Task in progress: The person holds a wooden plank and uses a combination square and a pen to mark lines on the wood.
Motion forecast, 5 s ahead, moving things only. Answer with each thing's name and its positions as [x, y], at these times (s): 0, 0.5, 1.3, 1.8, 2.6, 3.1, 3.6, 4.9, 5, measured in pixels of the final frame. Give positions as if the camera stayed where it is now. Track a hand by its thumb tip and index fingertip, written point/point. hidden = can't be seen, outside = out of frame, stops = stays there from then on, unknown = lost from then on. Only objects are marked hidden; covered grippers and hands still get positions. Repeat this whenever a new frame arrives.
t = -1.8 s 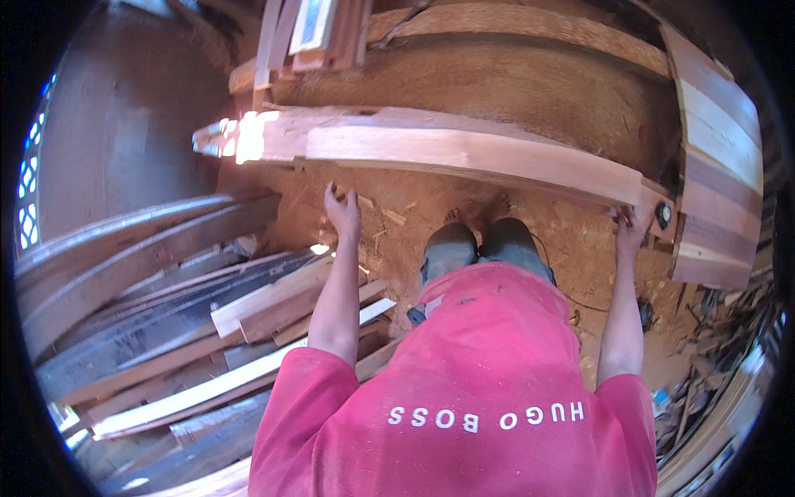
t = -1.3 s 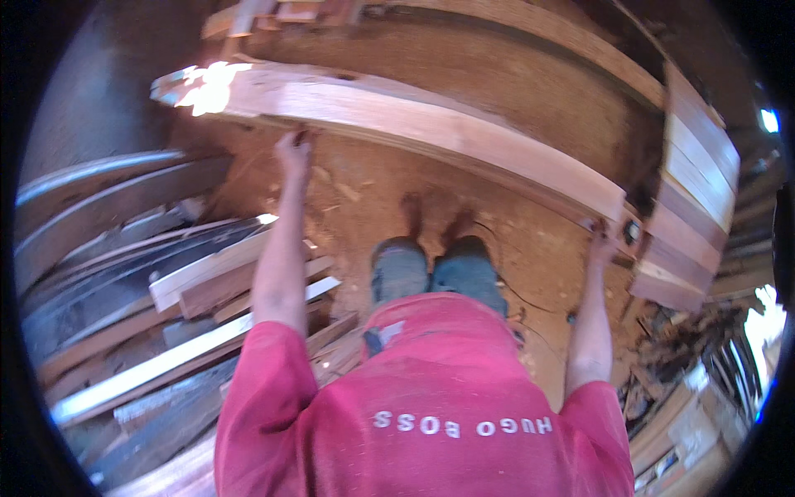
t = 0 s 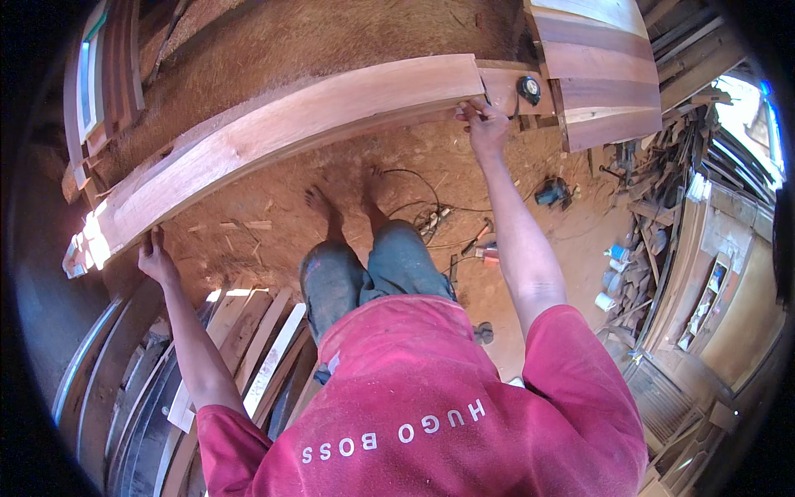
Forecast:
left hand: [154, 229]/[148, 225] [158, 231]/[150, 228] [163, 225]/[158, 225] [166, 222]/[160, 224] [167, 224]/[161, 224] [173, 223]/[166, 221] [175, 219]/[167, 220] [168, 219]/[161, 220] [166, 217]/[160, 216]
right hand: [465, 105]/[468, 100] [456, 109]/[462, 103] [456, 109]/[463, 103] [465, 105]/[470, 102] [467, 104]/[474, 102] [477, 108]/[483, 101] [489, 101]/[495, 97] [475, 98]/[481, 95] [476, 100]/[481, 96]

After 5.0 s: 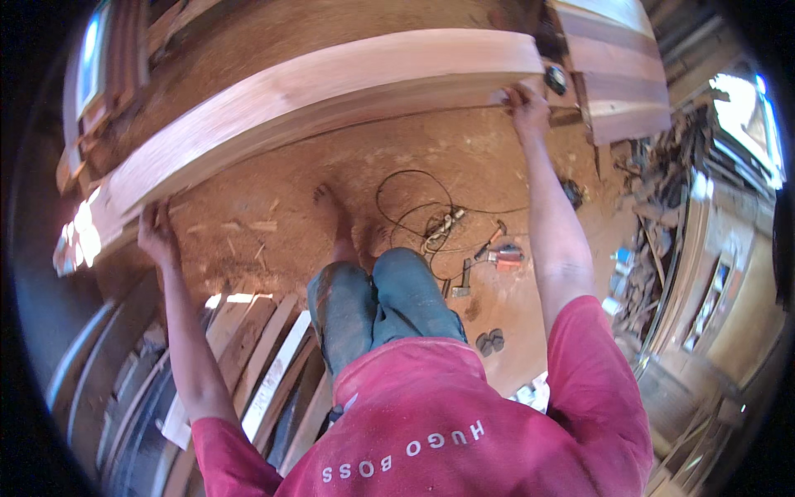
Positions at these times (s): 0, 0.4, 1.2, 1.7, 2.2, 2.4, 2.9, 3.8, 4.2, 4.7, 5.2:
stack of pale wooden planks: [317, 89] [325, 83] [330, 92] [329, 94] [322, 101] [315, 103] [310, 106] [326, 99] [324, 99] [327, 99] [328, 116]
left hand: [165, 198]/[160, 197] [161, 199]/[152, 195] [167, 201]/[152, 193] [166, 200]/[160, 197] [185, 191]/[164, 189] [191, 188]/[161, 194] [189, 187]/[163, 193] [174, 198]/[158, 192] [168, 197]/[160, 193] [168, 198]/[160, 194] [252, 237]/[240, 229]
right hand: [511, 92]/[514, 89] [504, 93]/[510, 87] [493, 112]/[499, 105] [497, 112]/[501, 106] [509, 115]/[511, 108] [507, 114]/[511, 109] [509, 113]/[512, 110] [510, 114]/[513, 113] [509, 110]/[514, 112] [508, 111]/[512, 109] [484, 176]/[486, 183]

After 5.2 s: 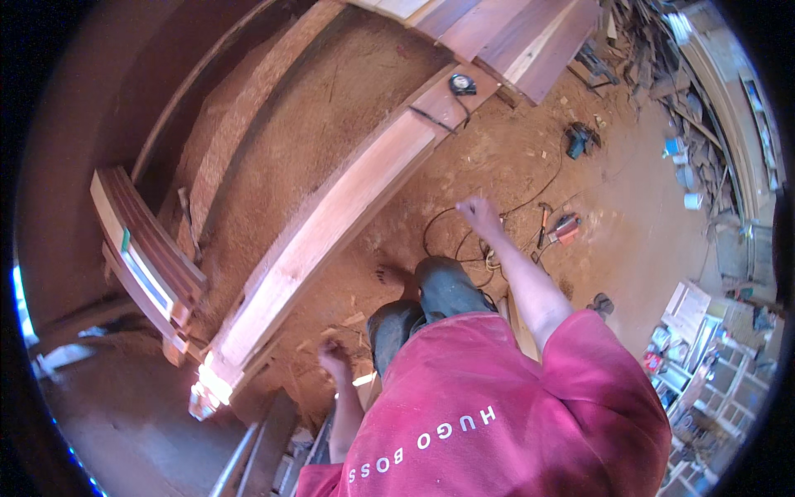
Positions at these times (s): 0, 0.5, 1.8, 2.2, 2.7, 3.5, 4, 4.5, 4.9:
green-handled metal square: [137, 262] [137, 262] [137, 262] [137, 262] [159, 280] [175, 199] [433, 270] [394, 268] [412, 161]
dark blue pen: [429, 117] [429, 117] hidden hidden hidden [406, 236] [427, 260] [447, 282] [509, 226]
left hand: [337, 339]/[327, 337] [357, 304]/[349, 302] [287, 319]/[278, 323] [191, 292]/[186, 295] [167, 286]/[166, 292] [232, 287]/[237, 282] [387, 333]/[342, 314] [383, 285]/[370, 273] [398, 172]/[388, 160]
right hand: [462, 207]/[469, 210] [445, 131]/[446, 125] [441, 110]/[446, 119] [499, 165]/[513, 173] [495, 263]/[509, 275] [404, 229]/[408, 227] [439, 286]/[441, 278] [438, 280]/[442, 267] [485, 222]/[487, 217]

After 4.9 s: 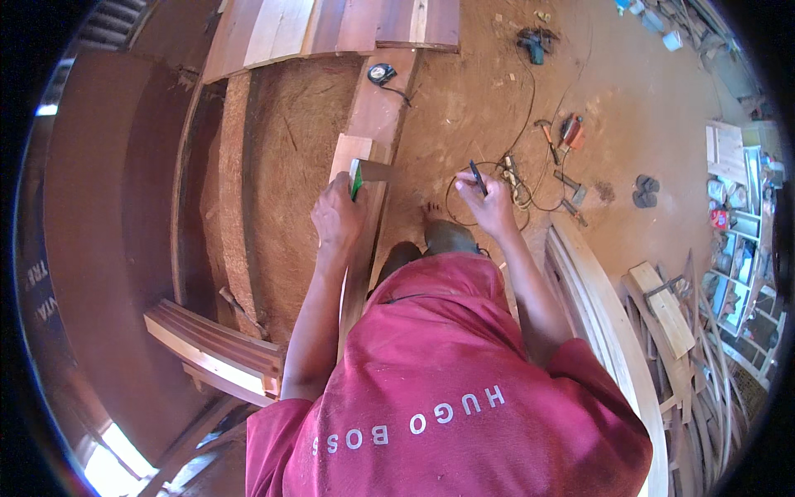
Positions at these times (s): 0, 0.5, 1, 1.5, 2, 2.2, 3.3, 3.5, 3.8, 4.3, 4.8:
green-handled metal square: [368, 173] [376, 158] stops
dark blue pen: [478, 179] [468, 149] [466, 149] [466, 152] [463, 156] [464, 152] [465, 148] [464, 147] [461, 148] [450, 156] [421, 158]
left hand: [361, 190]/[347, 185] [368, 175]/[354, 168] stops
right hand: [459, 185]/[462, 178] [451, 155]/[450, 153] [448, 154]/[446, 152] [449, 156]/[447, 155] [448, 158]/[444, 159] [447, 154]/[443, 155] [448, 150]/[444, 152] [447, 150]/[444, 152] [444, 150]/[441, 152] [439, 141]/[427, 150] [405, 155]/[402, 154]

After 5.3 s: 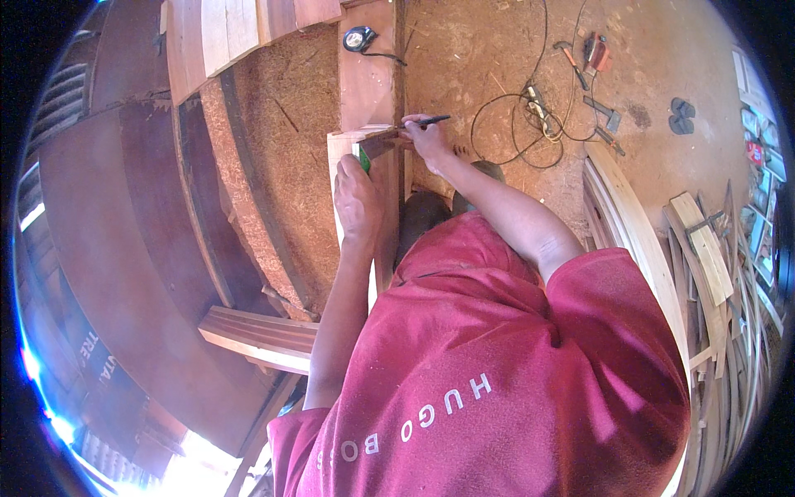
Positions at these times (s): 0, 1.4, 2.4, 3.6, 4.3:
green-handled metal square: [373, 145] [370, 150] [376, 165] stops
dark blue pen: [425, 122] [411, 125] [468, 115] [448, 127] [427, 131]
left hand: [375, 166]/[358, 168] [376, 167]/[358, 168] [374, 187]/[356, 186] stops
right hand: [406, 122]/[402, 121] [387, 126]/[380, 128] [446, 108]/[441, 107] [424, 125]/[421, 124] [405, 131]/[404, 132]

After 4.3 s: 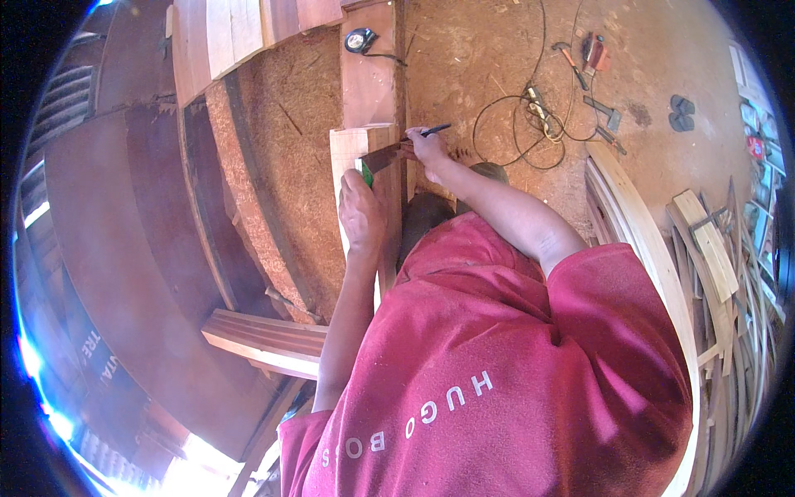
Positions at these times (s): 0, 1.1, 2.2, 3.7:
dark blue pen: [427, 132] [452, 118] [456, 120] [415, 151]
right hand: [406, 132]/[405, 133] [427, 112]/[422, 113] [434, 115]/[428, 118] [391, 146]/[384, 148]

